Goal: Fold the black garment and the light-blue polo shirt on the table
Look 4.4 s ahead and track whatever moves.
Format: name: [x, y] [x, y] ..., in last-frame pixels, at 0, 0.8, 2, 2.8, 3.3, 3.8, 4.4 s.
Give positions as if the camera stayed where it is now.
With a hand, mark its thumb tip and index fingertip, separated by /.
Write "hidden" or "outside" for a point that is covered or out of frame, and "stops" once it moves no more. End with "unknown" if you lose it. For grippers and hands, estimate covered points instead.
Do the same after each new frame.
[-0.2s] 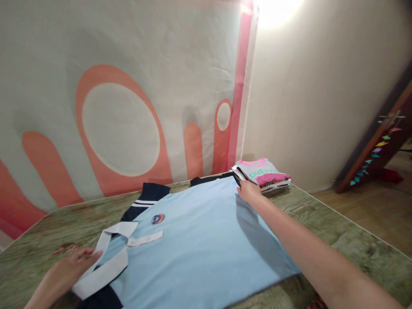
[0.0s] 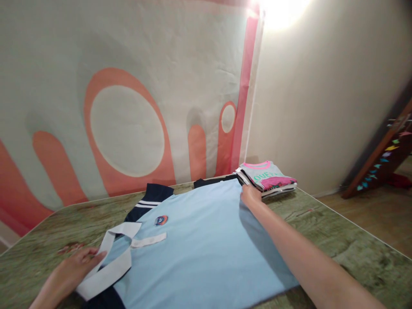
left hand: [105, 251]/[103, 257] [104, 252]/[101, 258] [103, 252]/[99, 258] [133, 240]/[136, 233] outside outside [166, 249]/[168, 229]
right hand: [243, 192]/[245, 191] [241, 187]/[244, 187] [179, 239]/[179, 220] [244, 258]/[237, 236] [252, 274]/[241, 246] [275, 283]/[265, 264] [246, 250]/[240, 227]

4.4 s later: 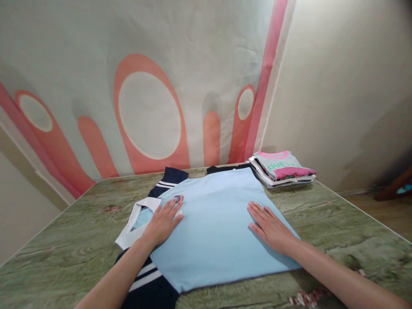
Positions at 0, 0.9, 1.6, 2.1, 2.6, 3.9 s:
light-blue polo shirt: [205, 225] [205, 225] [207, 225] [208, 225] [198, 228] [188, 224]
left hand: [181, 217]/[182, 202] [177, 207]/[179, 201] unknown
right hand: [251, 227]/[247, 208] [258, 209]/[256, 198] [261, 197]/[264, 198] [269, 212]/[268, 216] [253, 208]/[253, 214] [243, 189]/[243, 182]

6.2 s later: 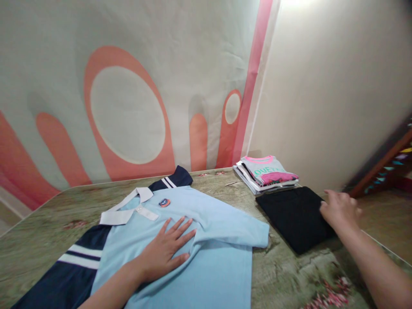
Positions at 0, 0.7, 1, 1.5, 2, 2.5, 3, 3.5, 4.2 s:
light-blue polo shirt: [174, 242] [180, 245] [187, 237] [182, 239] [182, 243] [187, 232] [183, 233] [180, 233] [180, 233]
left hand: [188, 257]/[198, 232] [174, 210]/[176, 199] [157, 206]/[154, 198] [144, 224]/[147, 211] [163, 220]/[166, 207] [127, 204]/[129, 196] unknown
right hand: [319, 196]/[319, 191] [217, 227]/[203, 220] [217, 202]/[211, 197] [225, 254]/[215, 243] [211, 220]/[209, 207] [215, 196]/[211, 189] [223, 194]/[221, 187] [156, 208]/[155, 198] [175, 207]/[178, 195]

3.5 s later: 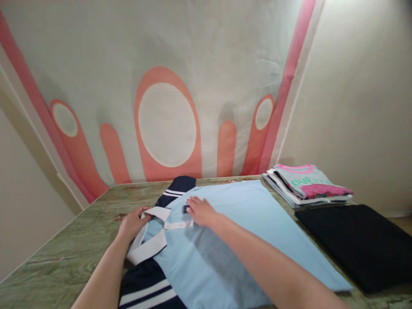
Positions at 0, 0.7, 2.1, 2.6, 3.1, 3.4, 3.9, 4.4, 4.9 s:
left hand: [150, 214]/[149, 211] [148, 214]/[149, 210] [143, 230]/[137, 225] unknown
right hand: [189, 209]/[188, 200] [209, 210]/[210, 198] [289, 253]/[288, 234] [224, 235]/[224, 217] [252, 244]/[252, 223] [207, 238]/[205, 220] [244, 208]/[243, 197] [233, 192]/[233, 185] [232, 201]/[232, 193]

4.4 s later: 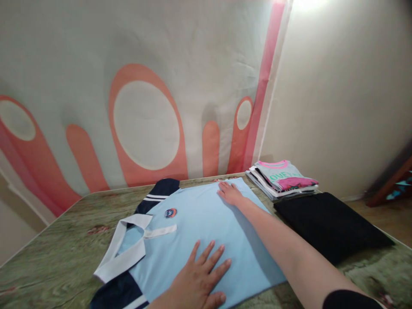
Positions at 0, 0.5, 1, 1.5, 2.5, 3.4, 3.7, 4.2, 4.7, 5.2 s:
left hand: [224, 301]/[233, 262] [209, 255]/[220, 240] [193, 203]/[192, 195] [187, 202]/[186, 194] [184, 203]/[186, 195] [174, 202]/[179, 197] stops
right hand: [219, 191]/[219, 184] [218, 200]/[218, 192] [219, 202]/[220, 192] [241, 193]/[242, 186] [238, 195]/[236, 188] stops

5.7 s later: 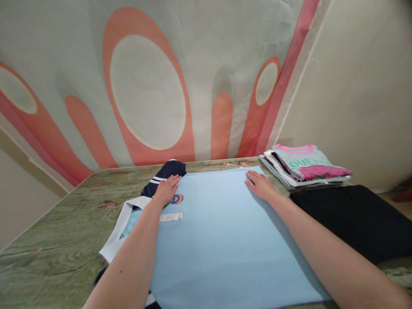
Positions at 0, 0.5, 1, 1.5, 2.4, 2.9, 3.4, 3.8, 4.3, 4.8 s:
left hand: [177, 184]/[182, 177] [185, 185]/[188, 180] [175, 182]/[179, 179] [174, 182]/[180, 180] [177, 184]/[182, 183] [176, 184]/[182, 183] [176, 183]/[180, 182] [183, 183]/[188, 181] [271, 199]/[277, 196] [272, 201]/[278, 197]

